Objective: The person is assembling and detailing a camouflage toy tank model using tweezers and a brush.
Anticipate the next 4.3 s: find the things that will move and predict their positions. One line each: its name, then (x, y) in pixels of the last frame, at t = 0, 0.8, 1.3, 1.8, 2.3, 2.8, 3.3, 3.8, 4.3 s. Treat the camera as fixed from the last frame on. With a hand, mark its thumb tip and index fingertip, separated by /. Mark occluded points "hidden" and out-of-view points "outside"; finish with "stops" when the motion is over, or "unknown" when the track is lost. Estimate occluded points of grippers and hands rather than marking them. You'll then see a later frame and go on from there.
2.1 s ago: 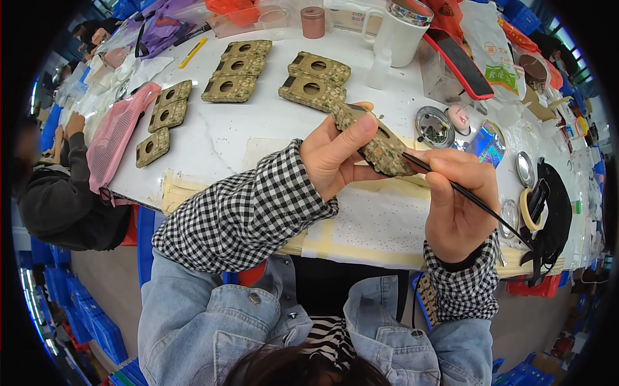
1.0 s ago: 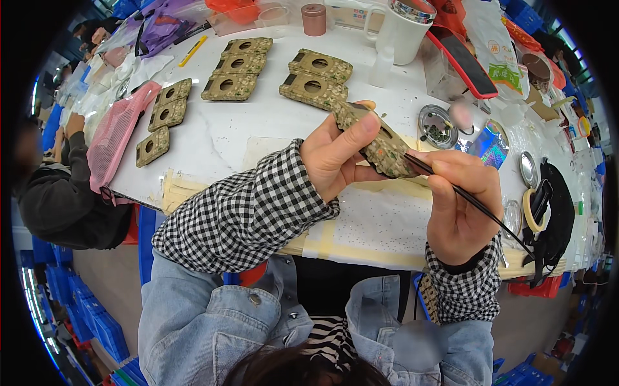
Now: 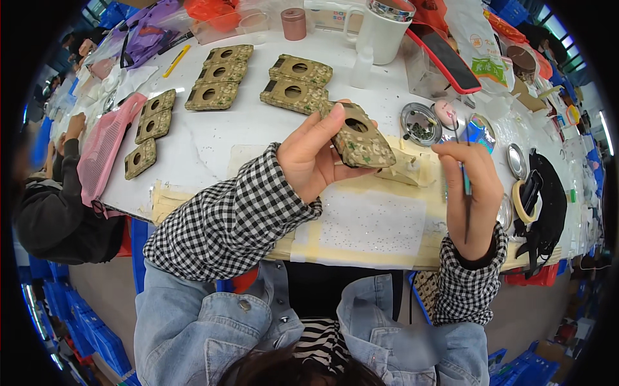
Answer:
camouflage toy tank hull: (358, 135) (367, 147) (371, 154) (370, 153) (370, 152) (369, 151) (363, 141) stops
black tweezers: (464, 183) (477, 182) (444, 173) (442, 173) (444, 173) (492, 181) (458, 182) (445, 241) (447, 234)
thin needle applicator: (429, 154) (432, 161) (395, 160) (393, 160) (394, 159) (455, 160) (412, 164) stops
left hand: (334, 102)/(363, 108) (342, 110)/(370, 112) (347, 119)/(375, 119) unknown
right hand: (444, 160)/(446, 151) (440, 162)/(445, 149) (410, 155)/(412, 149) (408, 156)/(410, 149) (409, 154)/(411, 147) (475, 154)/(469, 152) (439, 168)/(445, 146) (425, 243)/(422, 231) (428, 235)/(430, 233)

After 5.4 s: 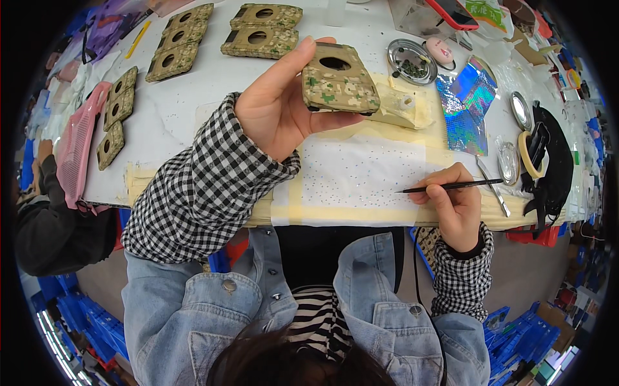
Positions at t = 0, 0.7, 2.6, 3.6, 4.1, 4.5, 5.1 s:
black tweezers: (451, 185) (495, 145) (448, 96) (500, 127) (440, 120) (442, 121) (449, 124)
right hand: (430, 186)/(431, 185) (483, 138)/(476, 137) (410, 90)/(414, 81) (482, 103)/(477, 92) (415, 107)/(425, 94) (417, 108)/(427, 98) (428, 112)/(436, 102)

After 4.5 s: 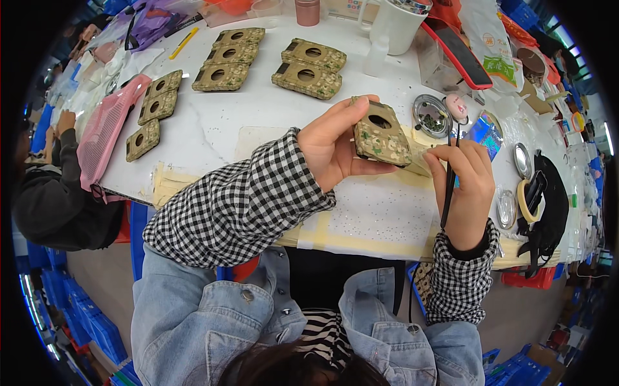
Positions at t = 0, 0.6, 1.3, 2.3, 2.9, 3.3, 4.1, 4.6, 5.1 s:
black tweezers: (452, 172) (457, 175) (467, 170) (487, 172) (474, 186) (454, 239) (449, 229) (450, 229) (451, 218)
thin needle applicator: (426, 153) (430, 156) (424, 150) (453, 148) (425, 152) stops
right hand: (433, 159)/(442, 152) (442, 163)/(449, 156) (449, 150)/(438, 142) (473, 147)/(465, 140) (462, 166)/(473, 138) (433, 238)/(431, 224) (427, 231)/(429, 228) (429, 230)/(431, 229) (435, 215)/(434, 220)

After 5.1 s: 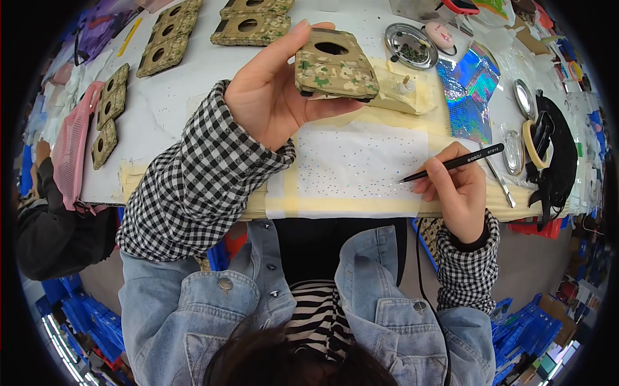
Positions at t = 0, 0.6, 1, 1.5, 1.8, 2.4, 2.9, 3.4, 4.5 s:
camouflage toy tank hull: (335, 64) (336, 65) (337, 65) (338, 64) (339, 65) (346, 71) (347, 72) (347, 71) hidden
black tweezers: (452, 164) (448, 165) (447, 165) (448, 166) (452, 166) (503, 83) (470, 74) (465, 74) (465, 76)
right hand: (431, 162)/(431, 168) (426, 164)/(427, 170) (425, 165)/(426, 171) (428, 164)/(428, 170) (431, 163)/(431, 169) (478, 66)/(464, 69) (422, 65)/(422, 63) (413, 68)/(413, 62) (414, 70)/(417, 62)

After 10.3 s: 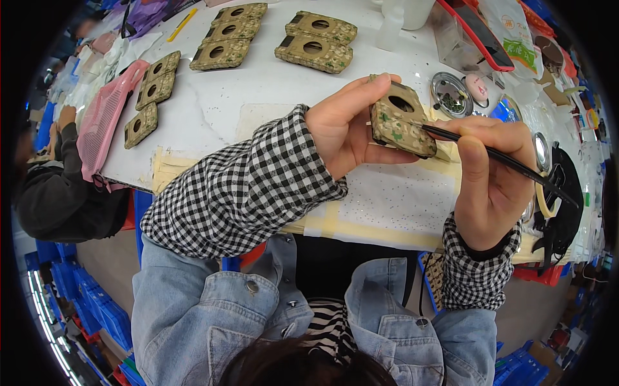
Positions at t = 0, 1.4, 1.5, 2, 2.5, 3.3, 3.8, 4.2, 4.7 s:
black tweezers: (494, 153) (483, 161) (498, 168) (504, 160) (498, 160) (497, 159) (498, 158) (512, 162) (503, 159)
thin needle applicator: hidden (452, 132) (463, 131) (458, 136) (452, 134) (452, 134) (451, 132) (479, 126) (470, 126)
right hand: (456, 140)/(461, 130) (464, 136)/(476, 130) (476, 134)/(487, 129) (479, 134)/(474, 126) (470, 134)/(468, 128) (471, 132)/(468, 127) (476, 129)/(469, 125) (494, 129)/(500, 131) (485, 128)/(493, 127)

